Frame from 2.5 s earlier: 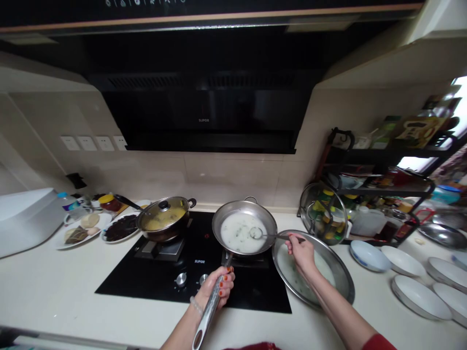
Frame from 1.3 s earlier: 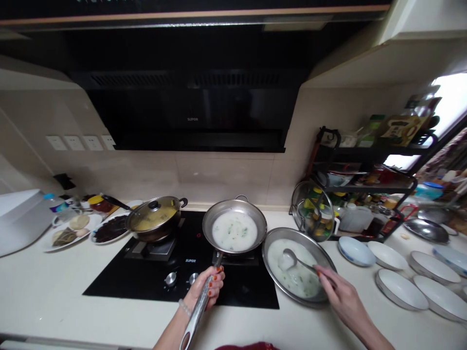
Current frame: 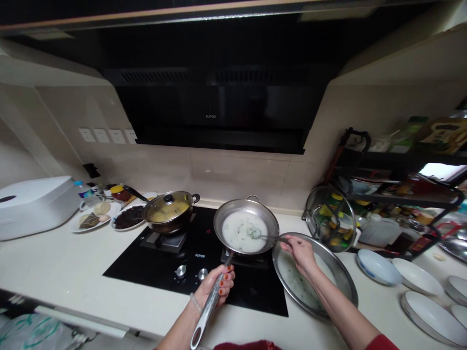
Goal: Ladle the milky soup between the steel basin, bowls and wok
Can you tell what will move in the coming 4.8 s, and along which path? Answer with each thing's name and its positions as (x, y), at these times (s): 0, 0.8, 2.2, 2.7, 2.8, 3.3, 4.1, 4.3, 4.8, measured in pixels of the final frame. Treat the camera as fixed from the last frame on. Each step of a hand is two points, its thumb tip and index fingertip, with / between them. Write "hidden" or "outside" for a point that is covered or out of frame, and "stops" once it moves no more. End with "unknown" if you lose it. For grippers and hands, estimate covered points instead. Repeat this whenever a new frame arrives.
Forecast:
steel ladle with dark handle: (271, 237) (290, 237) (276, 232) (270, 235) (271, 235) (276, 237) (327, 261) (328, 278) (286, 238)
right hand: (287, 236)/(285, 236) (317, 242)/(314, 241) (285, 241)/(278, 238) (288, 236)/(286, 235) (289, 236)/(288, 235) (293, 237)/(294, 237) (363, 274)/(356, 271) (355, 300)/(349, 290) (305, 251)/(300, 244)

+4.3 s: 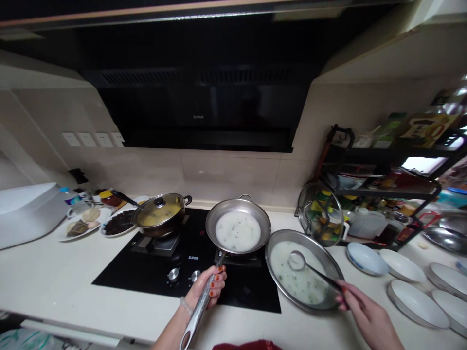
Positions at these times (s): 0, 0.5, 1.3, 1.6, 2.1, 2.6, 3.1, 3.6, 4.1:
steel ladle with dark handle: (317, 272) (276, 236) (262, 233) (268, 233) (309, 247) (315, 261) (265, 232) (260, 235) (280, 237)
right hand: (341, 293)/(337, 283) (293, 248)/(289, 241) (279, 234)/(279, 233) (289, 235)/(288, 234) (340, 256)/(336, 253) (334, 293)/(327, 281) (276, 237)/(272, 234) (276, 236)/(277, 235) (304, 241)/(302, 239)

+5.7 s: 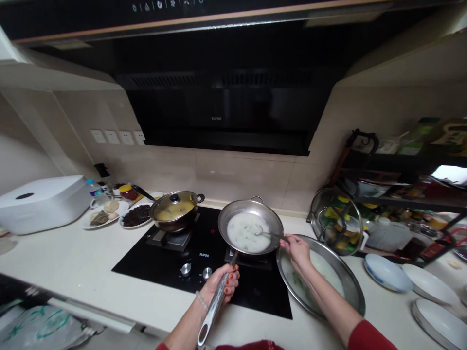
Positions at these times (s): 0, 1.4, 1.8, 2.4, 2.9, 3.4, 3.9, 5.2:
steel ladle with dark handle: (272, 234) (339, 272) (334, 269) (272, 234) (273, 238) (291, 243) (340, 287) (273, 241)
right hand: (286, 234)/(285, 235) (373, 290)/(365, 285) (354, 311)/(349, 293) (283, 238)/(281, 235) (288, 238)/(290, 239) (315, 248)/(315, 248) (368, 306)/(363, 299) (290, 242)/(290, 242)

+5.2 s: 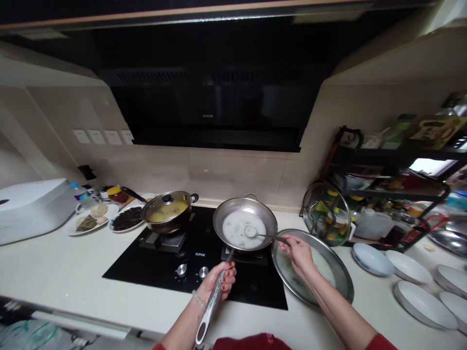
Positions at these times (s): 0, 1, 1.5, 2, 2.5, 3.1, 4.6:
steel ladle with dark handle: (268, 236) (302, 240) (332, 277) (280, 234) (266, 236) (274, 235) (333, 265)
right hand: (284, 237)/(284, 236) (331, 248)/(328, 246) (355, 300)/(350, 290) (295, 242)/(290, 237) (283, 234)/(283, 235) (293, 235)/(294, 235) (363, 274)/(358, 271)

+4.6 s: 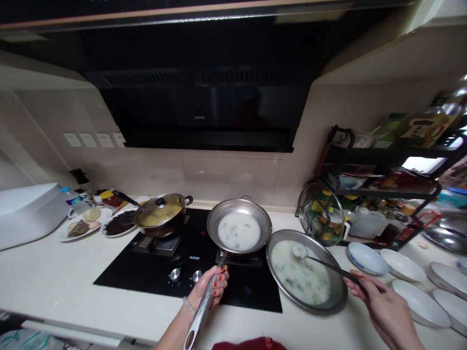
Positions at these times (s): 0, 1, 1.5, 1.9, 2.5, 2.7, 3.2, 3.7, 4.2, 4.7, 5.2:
steel ladle with dark handle: (327, 265) (267, 227) (258, 231) (263, 233) (273, 234) (279, 235) (320, 256) (319, 254) (267, 229) (257, 236) (265, 234)
right hand: (356, 275)/(351, 272) (276, 232)/(273, 229) (271, 228)/(273, 229) (279, 231)/(281, 231) (290, 233)/(291, 233) (301, 236)/(301, 235) (351, 264)/(348, 261) (340, 284)/(331, 272) (278, 234)/(273, 232) (273, 234)/(275, 235) (281, 232)/(282, 232)

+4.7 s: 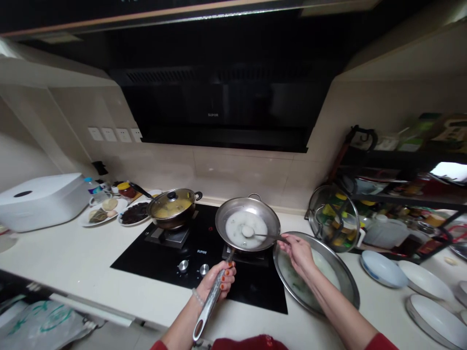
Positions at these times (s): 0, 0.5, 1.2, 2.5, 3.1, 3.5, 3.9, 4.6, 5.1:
steel ladle with dark handle: (266, 235) (273, 234) (303, 241) (277, 231) (269, 237) (274, 235) (281, 237) (327, 263) (333, 271)
right hand: (282, 235)/(284, 236) (291, 234)/(292, 233) (329, 246)/(327, 243) (290, 237)/(284, 235) (288, 238)/(288, 238) (294, 237)/(294, 237) (301, 238)/(301, 238) (356, 273)/(353, 270) (348, 297)/(342, 286)

